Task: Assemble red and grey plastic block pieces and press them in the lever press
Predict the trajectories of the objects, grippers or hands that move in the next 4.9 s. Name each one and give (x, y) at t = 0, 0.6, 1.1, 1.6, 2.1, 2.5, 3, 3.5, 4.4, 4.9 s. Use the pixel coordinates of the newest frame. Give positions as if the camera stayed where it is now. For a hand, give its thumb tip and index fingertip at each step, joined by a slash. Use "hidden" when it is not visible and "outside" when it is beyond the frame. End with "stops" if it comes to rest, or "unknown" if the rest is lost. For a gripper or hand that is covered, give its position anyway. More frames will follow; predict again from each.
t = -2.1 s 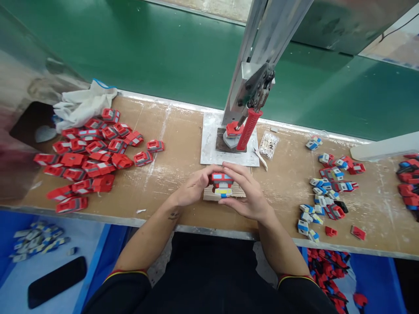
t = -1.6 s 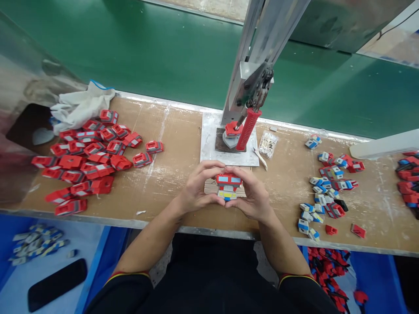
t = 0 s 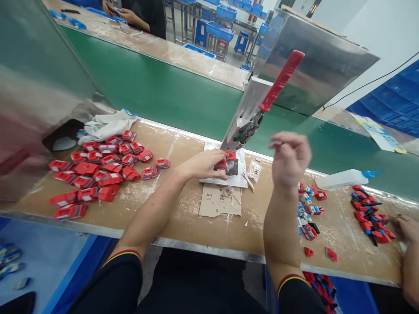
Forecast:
red-handled press lever: (282, 80) (282, 80) (282, 80) (280, 128) (250, 165) (245, 168) (242, 173) (241, 165) (239, 157) (239, 157)
assembled red and grey block: (230, 155) (275, 148) (297, 162) stops
red plastic block piece: (221, 166) (216, 136) (224, 151) (228, 155) stops
grey, blue and yellow block piece: (215, 160) (215, 145) hidden hidden hidden hidden hidden hidden hidden hidden
red plastic block piece: (163, 163) (163, 163) (163, 163) (163, 163) (163, 163) (163, 163) (163, 163) (163, 163) (173, 160) (212, 179)
left hand: (227, 179)/(223, 169) (216, 146)/(214, 135) (225, 159)/(224, 149) (226, 161)/(228, 152) (227, 162)/(230, 152) (226, 162)/(230, 153) (227, 162)/(231, 153) (226, 163)/(232, 154) (178, 166)/(178, 159) (216, 184)/(212, 175)
right hand: (281, 139)/(277, 135) (272, 146)/(273, 145) (273, 130)/(275, 124) (254, 128)/(258, 108) (256, 160)/(245, 156) (244, 148)/(227, 148) (245, 172)/(232, 174) (215, 159)/(228, 173) (233, 194)/(237, 188) (228, 189)/(224, 192)

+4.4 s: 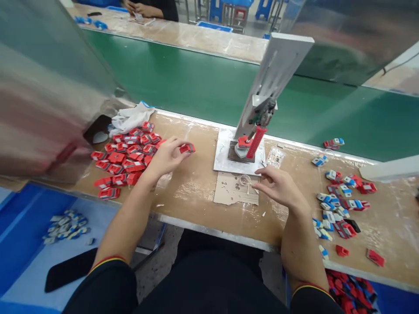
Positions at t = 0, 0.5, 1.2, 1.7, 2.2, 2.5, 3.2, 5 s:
red plastic block piece: (187, 148) (228, 166) (236, 179) (235, 179) (235, 179) (235, 178) (234, 176) (227, 176)
left hand: (192, 154)/(192, 147) (231, 172)/(227, 162) (241, 186)/(239, 175) (240, 185)/(238, 175) (240, 185)/(239, 176) (240, 184)/(237, 175) stops
right hand: (250, 182)/(254, 177) (244, 178)/(240, 181) (250, 182)/(257, 184) (249, 180)/(255, 184) (250, 180)/(255, 186) (254, 179)/(260, 185) (258, 177)/(263, 183) (263, 185)/(266, 186)

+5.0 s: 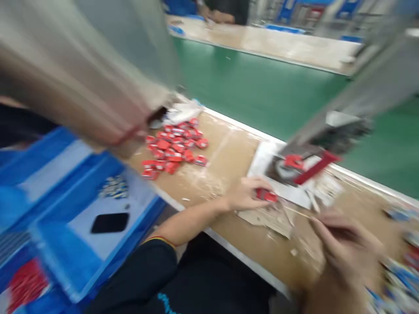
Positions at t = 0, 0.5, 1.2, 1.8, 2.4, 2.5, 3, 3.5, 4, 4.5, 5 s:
red plastic block piece: (266, 195) (270, 198) (270, 198) (264, 188) (267, 185) (268, 186) (272, 192) (271, 199) (270, 205) (264, 201) (280, 202)
grey, blue and yellow block piece: hidden hidden hidden hidden (380, 246) (366, 225) (322, 212) (289, 208) (285, 208) (273, 207) (278, 216)
cotton swab stick: (298, 212) (285, 209) (287, 209) (294, 217) (294, 217) (294, 217) (294, 217) hidden hidden hidden hidden
left hand: (275, 205)/(277, 196) (277, 208)/(279, 197) (276, 205)/(277, 196) (267, 194)/(269, 183) (270, 191)/(270, 180) (271, 192)/(270, 181) (274, 202)/(276, 187) (277, 208)/(281, 194) (272, 203)/(289, 198) (272, 194)/(284, 194) (273, 211)/(275, 192)
right hand: (312, 222)/(320, 227) (294, 211)/(302, 220) (299, 211)/(307, 221) (395, 251)/(391, 248) (385, 249)/(372, 227) (382, 239)/(357, 210) (318, 219)/(322, 206) (285, 210)/(288, 205) (286, 216)/(284, 212) (268, 216)/(276, 208) (262, 213)/(286, 196)

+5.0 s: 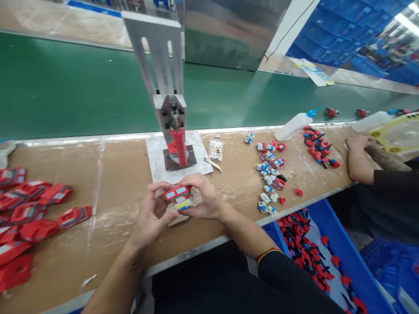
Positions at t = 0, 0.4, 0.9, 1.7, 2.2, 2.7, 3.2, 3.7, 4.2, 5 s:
red-handled press lever: (180, 147) (180, 147) (181, 148) (158, 4) (158, 4) (158, 4) (158, 4) (174, 49) (185, 157) (154, 156)
red plastic block piece: (172, 148) (172, 148) (172, 148) (172, 148) (224, 144) (231, 121) (231, 125) stops
red plastic block piece: (177, 194) (178, 193) (140, 150) (166, 152) (155, 150) (171, 148) (174, 147) (175, 148) (177, 148) (172, 149)
left hand: (174, 207)/(171, 188) (184, 207)/(177, 188) (158, 161)/(145, 147) (175, 161)/(165, 147) (169, 159)/(150, 145) (177, 155)/(168, 142) (178, 154)/(172, 142) (180, 155)/(176, 141) (181, 155)/(180, 141) (183, 153)/(179, 140)
right hand: (171, 215)/(176, 186) (184, 208)/(179, 188) (190, 184)/(181, 166) (198, 110)/(199, 102) (215, 150)/(220, 140) (224, 122)/(226, 115) (231, 90)/(230, 85) (142, 70)/(129, 13) (193, 160)/(171, 160) (127, 159)/(165, 171)

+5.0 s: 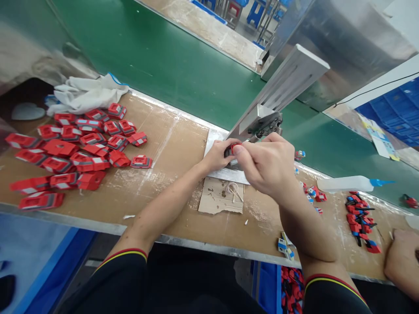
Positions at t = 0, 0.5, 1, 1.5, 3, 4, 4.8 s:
red-handled press lever: (241, 153) (255, 154) stops
red plastic block piece: (141, 162) (141, 162) (155, 167) (219, 178) (221, 188) (219, 189) (217, 184)
cotton swab stick: hidden hidden hidden hidden (228, 189) (232, 193) (241, 196)
left hand: (236, 155)/(240, 144) (224, 158)/(230, 141) (158, 172)/(163, 166) (222, 185)/(220, 171) (223, 195)/(225, 184) (222, 194)/(226, 186) (221, 192)/(220, 177)
right hand: (237, 148)/(243, 169) (253, 162)/(254, 173) (242, 195)/(242, 189) (233, 187)/(230, 191) (235, 188)/(234, 193) (242, 192)/(246, 197) (281, 244)/(280, 235)

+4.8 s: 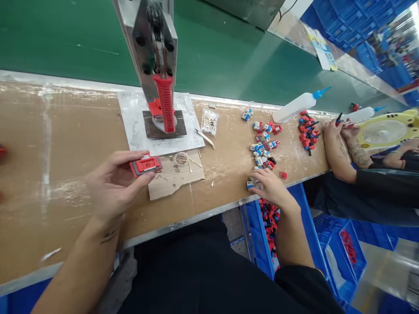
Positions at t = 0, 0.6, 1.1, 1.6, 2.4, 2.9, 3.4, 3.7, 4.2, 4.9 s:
red plastic block piece: (156, 108) (156, 108) (156, 108) (156, 108) (156, 108) (156, 108) (166, 108) (213, 75) (207, 85) hidden
red plastic block piece: (145, 165) (161, 170) (158, 174) (157, 178) (143, 133) (151, 129) (149, 124) (105, 105) (132, 104) (145, 102)
grey, blue and yellow block piece: (252, 185) (216, 169) (183, 167) (175, 174) (144, 147) (149, 140) (149, 135) (113, 119) (140, 118) hidden
left hand: (159, 171)/(143, 156) (170, 178)/(163, 161) (171, 180)/(161, 165) (171, 184)/(163, 175) (155, 151)/(153, 133) (154, 145)/(159, 128) (157, 140)/(158, 122) (135, 123)/(115, 96) (155, 126)/(135, 102) (155, 113)/(149, 100)
right hand: (250, 185)/(247, 179) (221, 170)/(214, 162) (178, 179)/(180, 162) (165, 190)/(168, 171) (175, 137)/(177, 134) unknown

